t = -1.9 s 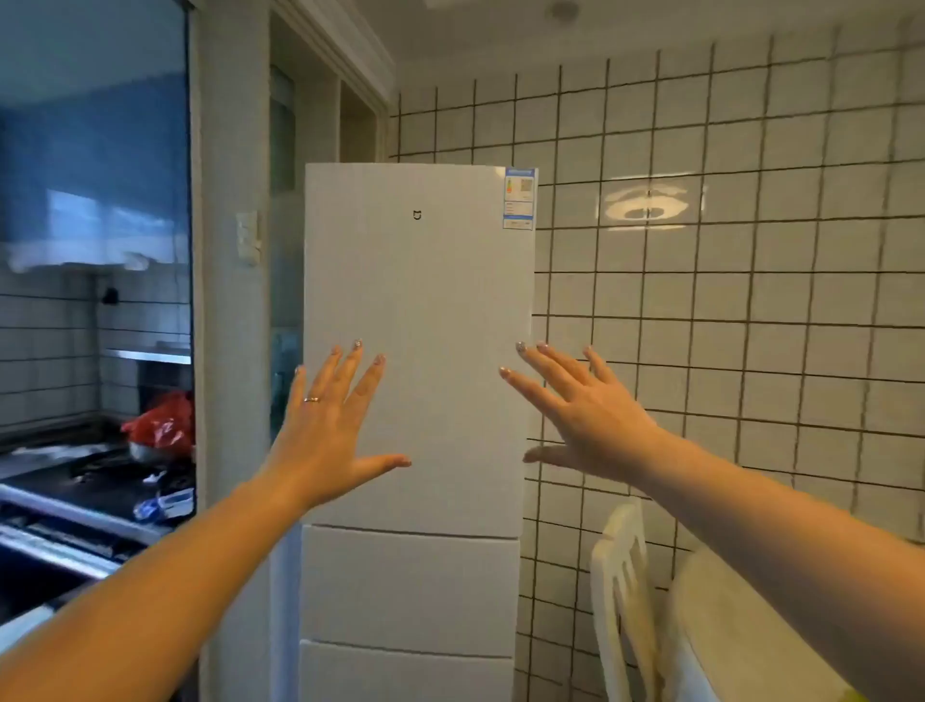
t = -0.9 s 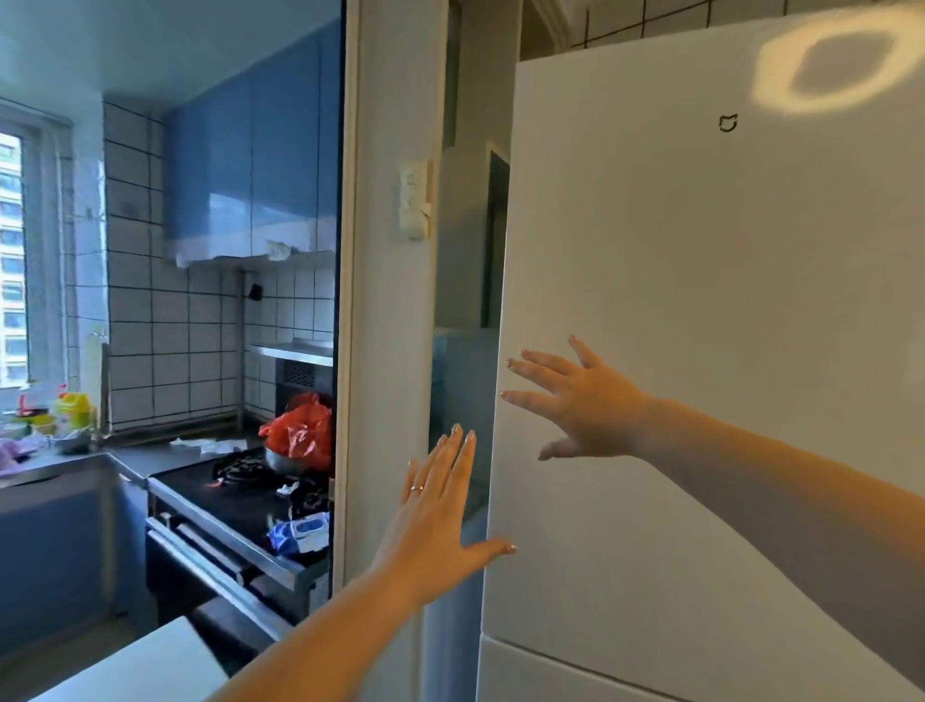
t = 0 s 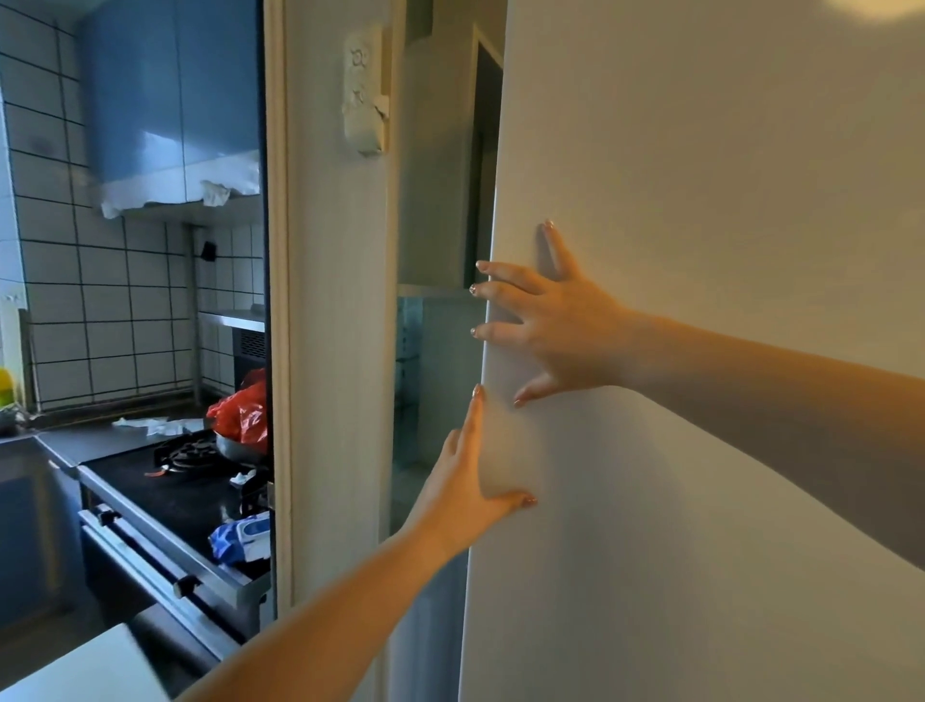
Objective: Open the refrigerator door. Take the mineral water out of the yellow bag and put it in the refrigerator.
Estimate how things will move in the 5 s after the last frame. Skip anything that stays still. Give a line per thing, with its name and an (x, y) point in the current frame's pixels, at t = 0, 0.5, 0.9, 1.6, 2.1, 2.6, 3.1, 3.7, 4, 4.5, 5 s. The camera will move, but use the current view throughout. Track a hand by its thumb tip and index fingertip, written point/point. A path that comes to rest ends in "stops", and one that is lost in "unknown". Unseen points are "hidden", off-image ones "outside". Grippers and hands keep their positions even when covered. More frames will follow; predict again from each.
white refrigerator upper door: (723, 347) (763, 346) (872, 376) outside hidden hidden hidden hidden hidden hidden hidden
left hand: (541, 495)/(472, 386) (543, 524)/(458, 406) (550, 691)/(465, 523) unknown
right hand: (518, 397)/(486, 322) (511, 416)/(475, 323) (552, 500)/(548, 285) unknown

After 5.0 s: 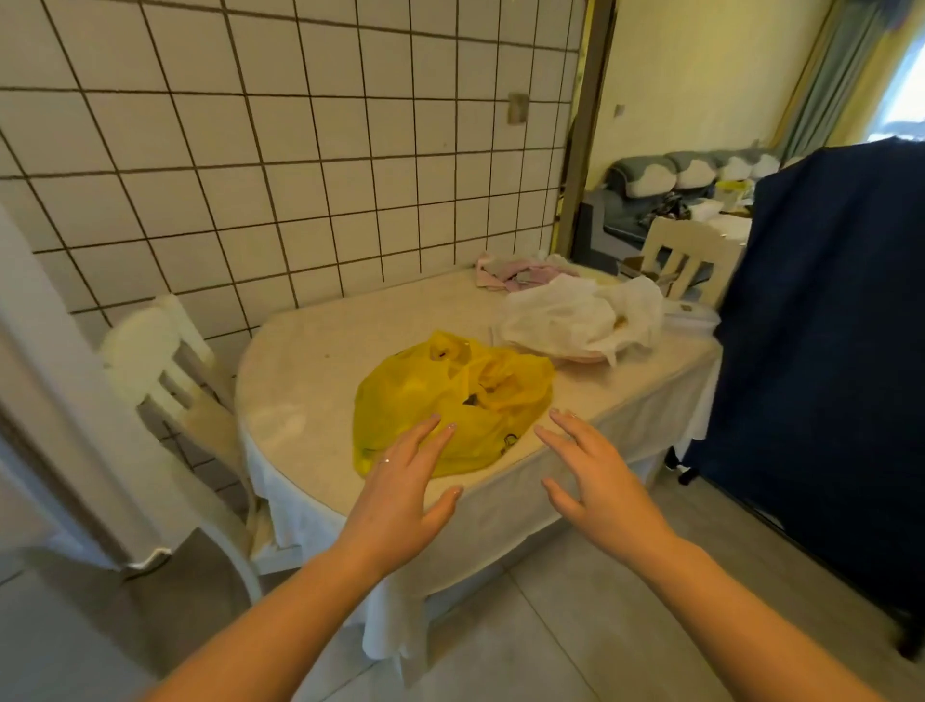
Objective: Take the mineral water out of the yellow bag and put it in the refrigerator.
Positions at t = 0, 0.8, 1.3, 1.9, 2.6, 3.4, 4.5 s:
yellow plastic bag: (452, 402) (448, 398) (455, 404) (471, 383) (459, 396) (460, 407) (458, 404)
left hand: (464, 484)/(455, 420) (465, 378)/(454, 360) (480, 396)/(467, 372) (404, 410)/(392, 369) (375, 418)/(356, 415) (366, 434)/(356, 396) (520, 366)/(488, 380)
right hand: (538, 478)/(533, 422) (497, 373)/(484, 350) (477, 361)/(463, 362) (417, 316)/(407, 312) (349, 360)/(320, 357) (355, 361)/(348, 371) (494, 363)/(470, 364)

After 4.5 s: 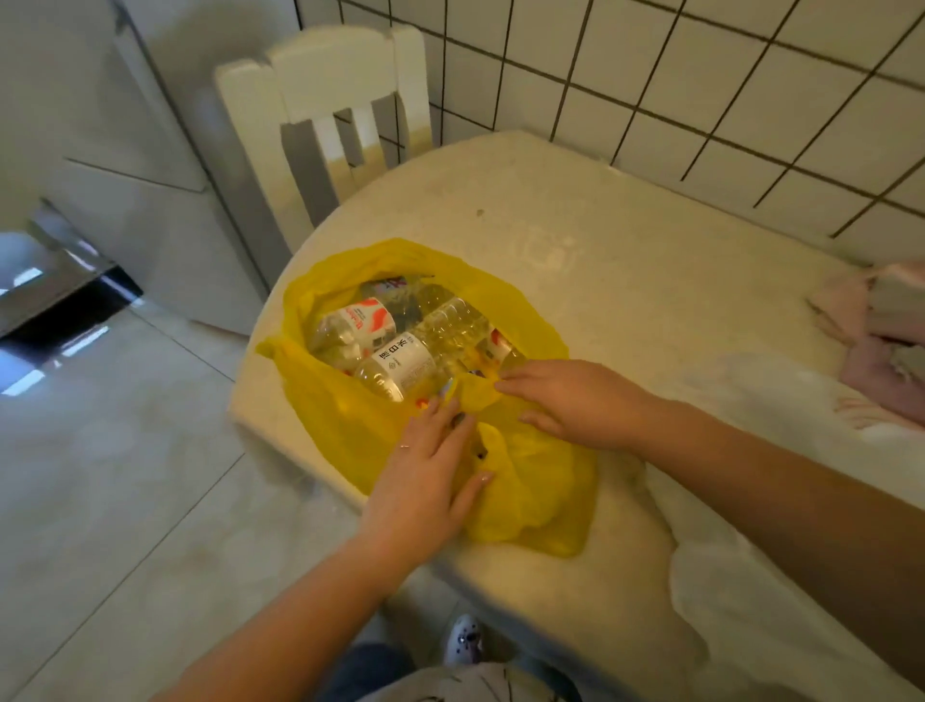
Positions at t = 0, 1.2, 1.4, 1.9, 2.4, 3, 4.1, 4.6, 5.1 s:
yellow plastic bag: (434, 398) (460, 402) (460, 412) (454, 417) (463, 430) stops
water bottle with black-and-white label: (409, 359) (409, 359) (409, 359) (409, 359) (409, 359) (397, 372) (312, 279) (215, 263) (178, 258)
left hand: (499, 465)/(474, 421) (608, 572)/(612, 507) (593, 618)/(606, 552) (507, 567)/(471, 513) (469, 552)/(451, 501) (358, 407)/(356, 354) (301, 290)/(262, 233) (200, 269)/(186, 221) (151, 258)/(142, 221)
right hand: (511, 413)/(484, 375) (651, 457)/(607, 428) (660, 470)/(613, 443) (629, 477)/(582, 465) (557, 449)/(513, 430) (427, 372)/(383, 329) (329, 317)/(321, 223) (373, 338)/(352, 302) (371, 363)/(338, 311)

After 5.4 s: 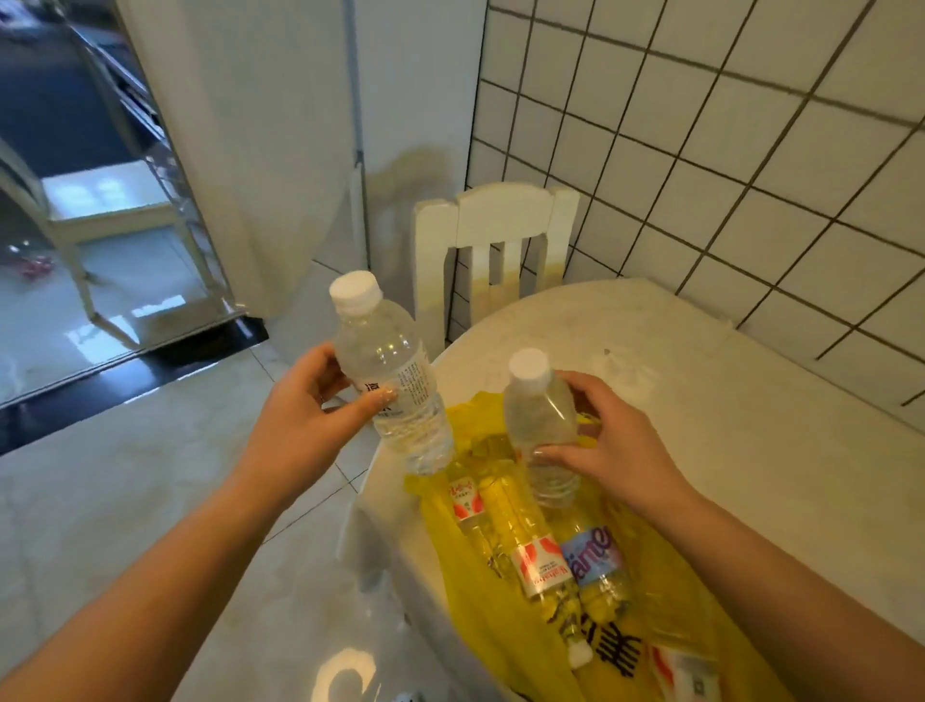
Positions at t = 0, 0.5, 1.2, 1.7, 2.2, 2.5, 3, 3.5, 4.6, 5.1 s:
water bottle with black-and-white label: (396, 382) (71, 409) outside outside outside outside outside outside outside outside
water bottle with red-and-white label: (542, 431) (220, 375) outside outside outside outside outside outside outside outside
left hand: (390, 391)/(374, 342) (70, 419)/(41, 353) outside outside outside outside outside outside outside outside
right hand: (531, 458)/(543, 378) (228, 395)/(232, 303) outside outside outside outside outside outside outside outside

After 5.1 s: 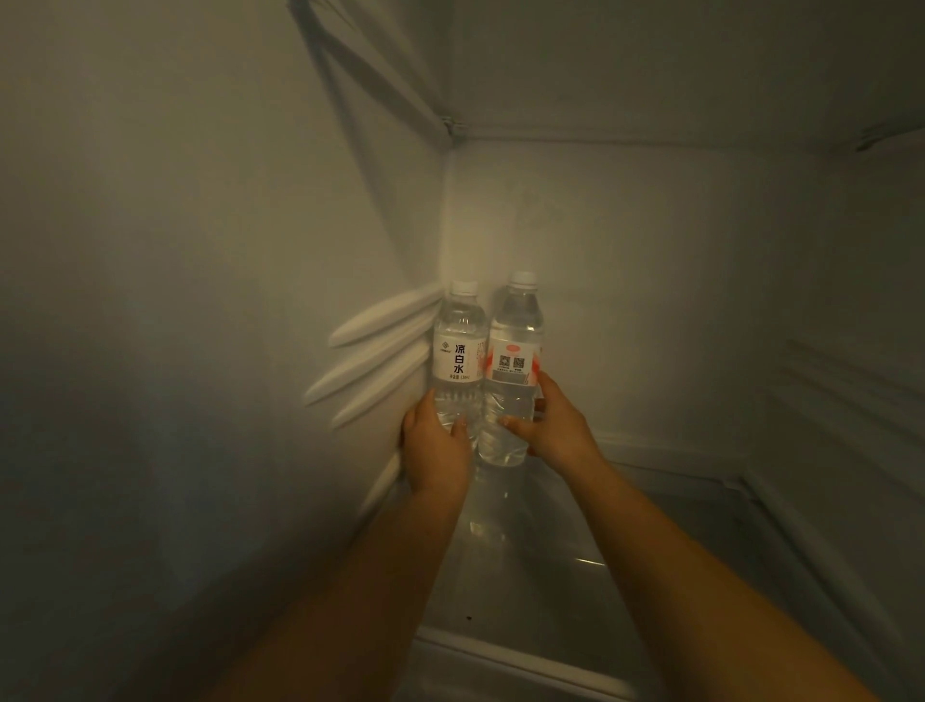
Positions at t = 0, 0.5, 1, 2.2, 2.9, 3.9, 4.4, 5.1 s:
left hand: (460, 420)/(448, 395) (492, 448)/(473, 407) outside/(536, 580) unknown
right hand: (495, 418)/(524, 370) (535, 439)/(570, 373) outside/(730, 610) unknown

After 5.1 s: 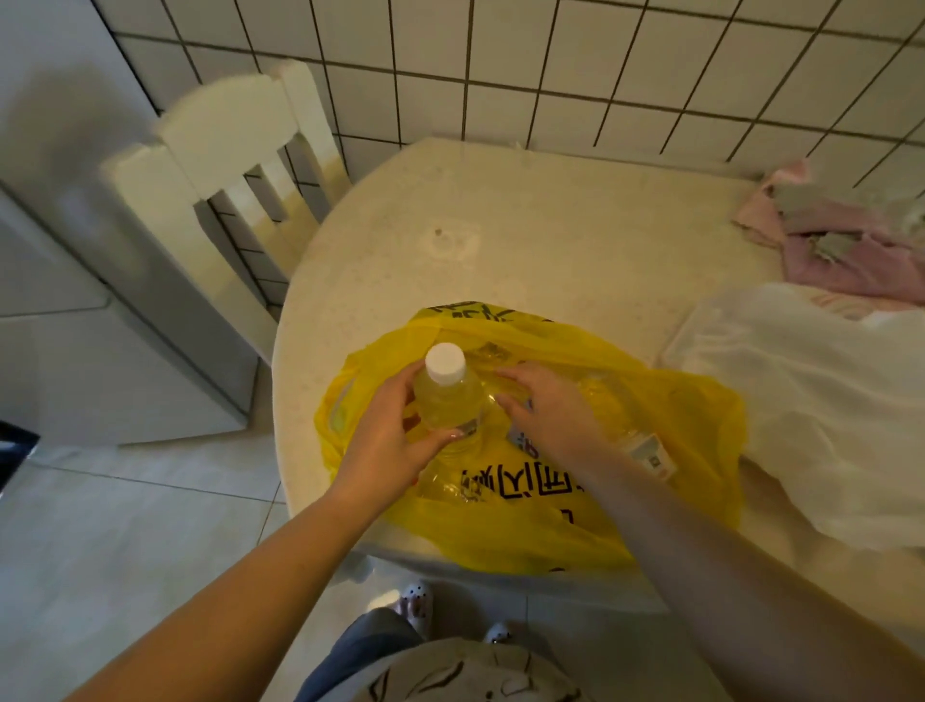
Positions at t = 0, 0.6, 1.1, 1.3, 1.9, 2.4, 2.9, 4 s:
water bottle with red-and-white label: (451, 420) (448, 419) (448, 402) (410, 394) outside outside outside outside
Ganten water bottle with purple cap: (528, 434) (535, 407) (543, 396) (524, 378) outside hidden outside outside
left hand: (468, 429)/(436, 358) (460, 423)/(428, 355) (472, 419)/(428, 339) (432, 431)/(362, 344) outside unknown
right hand: (495, 393)/(495, 361) (489, 411)/(491, 365) (514, 417)/(536, 336) (494, 398)/(515, 278) outside unknown

